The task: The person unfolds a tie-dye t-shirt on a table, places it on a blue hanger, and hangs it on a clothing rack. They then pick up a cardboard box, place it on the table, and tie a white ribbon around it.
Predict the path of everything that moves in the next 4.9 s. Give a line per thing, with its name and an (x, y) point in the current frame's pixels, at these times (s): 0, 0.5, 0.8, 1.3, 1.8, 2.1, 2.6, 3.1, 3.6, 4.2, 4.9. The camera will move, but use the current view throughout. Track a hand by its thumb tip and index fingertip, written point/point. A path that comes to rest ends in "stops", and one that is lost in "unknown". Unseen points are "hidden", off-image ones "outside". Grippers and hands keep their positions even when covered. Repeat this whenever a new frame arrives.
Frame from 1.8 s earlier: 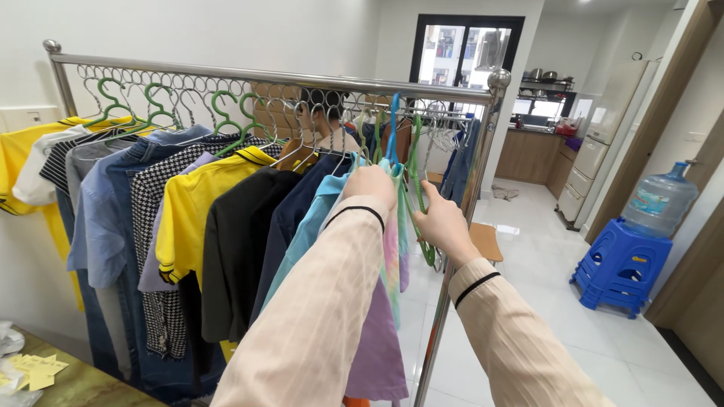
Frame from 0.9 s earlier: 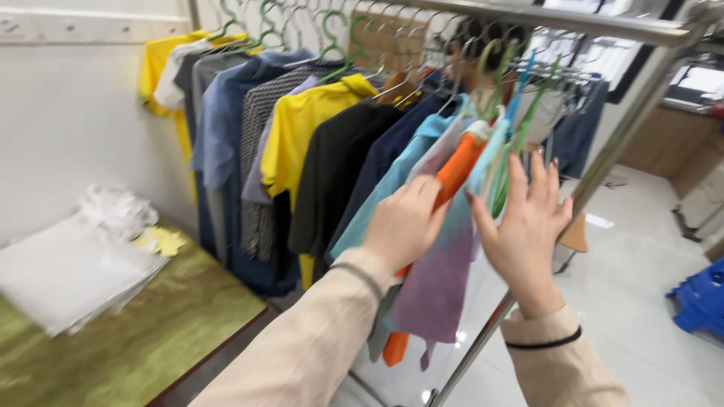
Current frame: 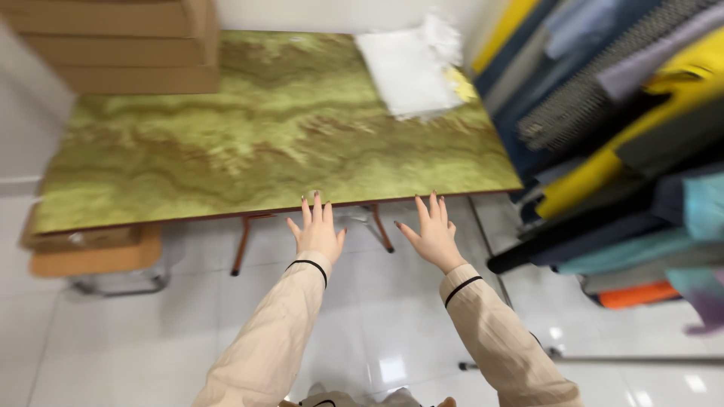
flat brown cardboard box: (79, 239) (79, 239) (79, 239) (79, 239) (79, 239) (79, 239) (99, 199) (85, 200) outside outside (220, 156)
white ribbon: hidden hidden (82, 194) (82, 194) (82, 194) (82, 194) (87, 191) (75, 188) outside outside (229, 150)
yellow paper tag: hidden hidden (86, 214) (86, 214) (86, 214) (86, 214) (91, 213) (77, 211) outside outside (235, 183)
left hand: (343, 232)/(327, 206) (197, 241)/(170, 229) (148, 242)/(116, 237) (35, 257)/(5, 248) outside outside (34, 206)/(23, 209) (33, 194)/(30, 203) outside outside (168, 157)/(163, 156)
right hand: (399, 225)/(417, 200) (243, 212)/(252, 183) (170, 210)/(179, 183) (40, 211)/(40, 188) outside (17, 196)/(45, 181) (105, 188)/(141, 190) (69, 175)/(103, 178) outside outside/(1, 144) (258, 136)/(294, 140)

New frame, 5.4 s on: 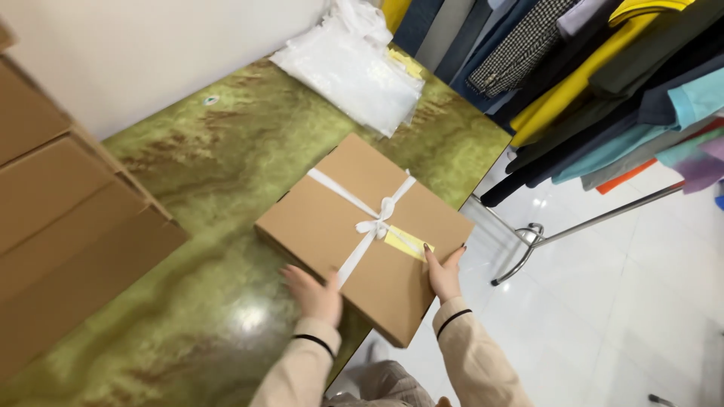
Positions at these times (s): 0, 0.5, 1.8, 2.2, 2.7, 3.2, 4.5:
flat brown cardboard box: (366, 234) (376, 235) (354, 205) (327, 201) (325, 192) stops
white ribbon: (378, 224) (380, 225) (360, 196) (332, 185) (317, 173) stops
yellow paper tag: (408, 243) (413, 241) (394, 188) (361, 168) (353, 160) stops
left hand: (334, 268)/(289, 265) (281, 208)/(272, 230) (296, 251)/(279, 272) (296, 257)/(269, 278) (311, 213)/(273, 225) (359, 164)/(328, 144) (355, 160)/(332, 146)
right hand: (422, 246)/(465, 244) (439, 225)/(471, 216) (403, 168)/(420, 150) (365, 146)/(373, 126) (370, 142)/(365, 129) (369, 146)/(364, 139) (359, 150)/(357, 145)

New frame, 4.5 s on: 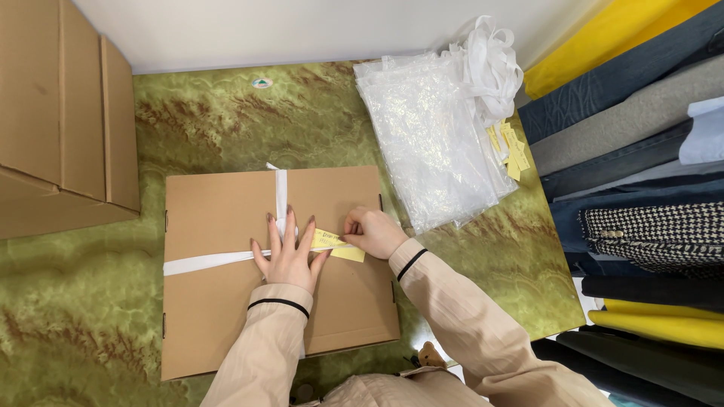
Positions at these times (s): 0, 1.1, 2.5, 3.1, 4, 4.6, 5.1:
white ribbon: (281, 232) (281, 232) (286, 255) (291, 249) (273, 255) stops
yellow paper tag: (337, 245) (519, 143) hidden hidden hidden hidden hidden
left hand: (329, 252)/(313, 220) (340, 238)/(323, 205) (255, 277)/(242, 251) (279, 273)/(269, 274) (233, 281)/(207, 251) (253, 282)/(238, 257) (259, 287)/(251, 289)
right hand: (347, 240)/(349, 233) (532, 146)/(531, 144) (297, 269)/(305, 260) (298, 267)/(303, 262) (276, 260)/(287, 246) (278, 193)/(272, 182) (294, 266)/(299, 263)

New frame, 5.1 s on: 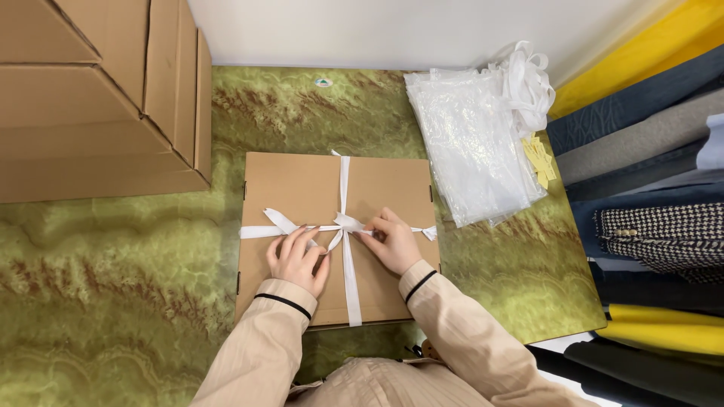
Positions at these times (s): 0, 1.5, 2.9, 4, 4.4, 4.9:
left hand: (329, 253)/(322, 254) (339, 239)/(333, 230) (331, 241)/(328, 233) (333, 244)/(326, 226) (334, 244)/(327, 227) (335, 244)/(331, 233)
right hand: (360, 237)/(365, 235) (342, 263)/(342, 262) (354, 228)/(352, 216) (347, 219)/(344, 215) (349, 228)/(343, 207) (431, 137)/(433, 119)

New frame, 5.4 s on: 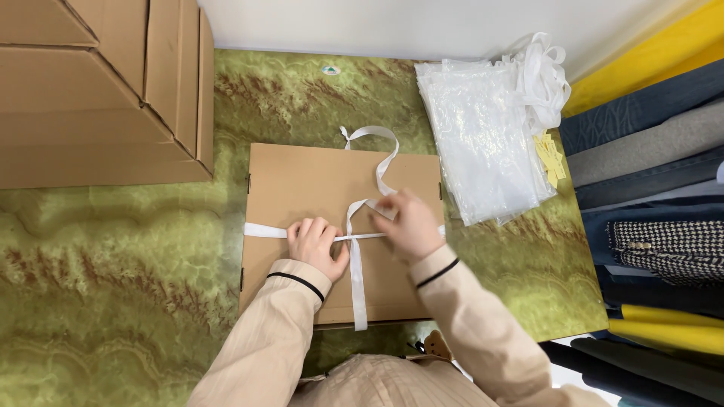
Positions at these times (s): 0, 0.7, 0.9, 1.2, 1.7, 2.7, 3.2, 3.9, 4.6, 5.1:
white ribbon: (352, 234) (351, 232) (352, 232) (353, 232) (355, 233) (359, 230) (364, 230) (378, 234) (340, 234) (313, 229)
left hand: (343, 244)/(338, 238) (342, 237)/(339, 236) (342, 236)/(339, 235) (342, 236)/(338, 236) (342, 236)/(338, 236) (342, 236)/(339, 234) (343, 234)/(339, 233) (343, 235)/(338, 235) (327, 237)/(321, 228) (272, 234)/(263, 232)
right hand: (373, 219)/(378, 207) (357, 237)/(357, 234) (356, 235)/(357, 235) (358, 231)/(357, 229) (358, 244)/(357, 226) (362, 216)/(367, 208) (378, 227)/(391, 219) (455, 277)/(454, 265) (347, 252)/(356, 241) (356, 229)/(352, 227)

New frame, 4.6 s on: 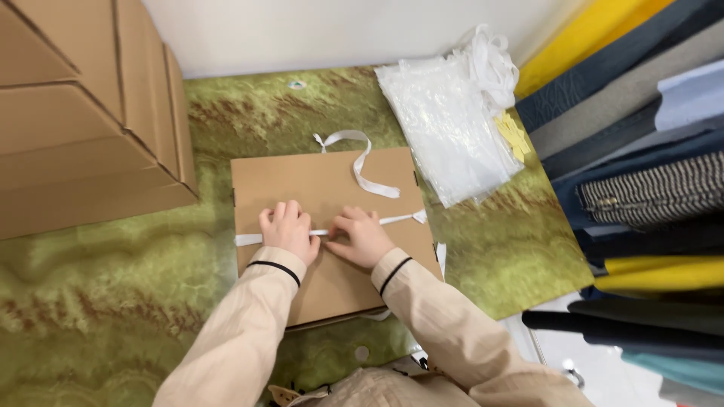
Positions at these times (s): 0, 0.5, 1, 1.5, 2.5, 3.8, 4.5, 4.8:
flat brown cardboard box: (333, 234) (333, 234) (333, 234) (333, 234) (333, 234) (333, 234) (355, 248) (361, 251)
white ribbon: (322, 232) (296, 231) (285, 216) (264, 178) (269, 174) (318, 153) (372, 110) (374, 167)
left hand: (311, 238)/(304, 230) (258, 243)/(249, 241) (266, 224)/(261, 229) (233, 197)/(226, 221) (242, 179)/(236, 206) (256, 213)/(259, 231) (307, 196)/(292, 169) (370, 191)/(323, 120)
right hand: (331, 246)/(338, 235) (336, 224)/(333, 223) (299, 221)/(302, 233) (310, 193)/(312, 204) (287, 188)/(296, 212) (362, 101)/(391, 151) (432, 62)/(443, 112) (342, 118)/(356, 141)

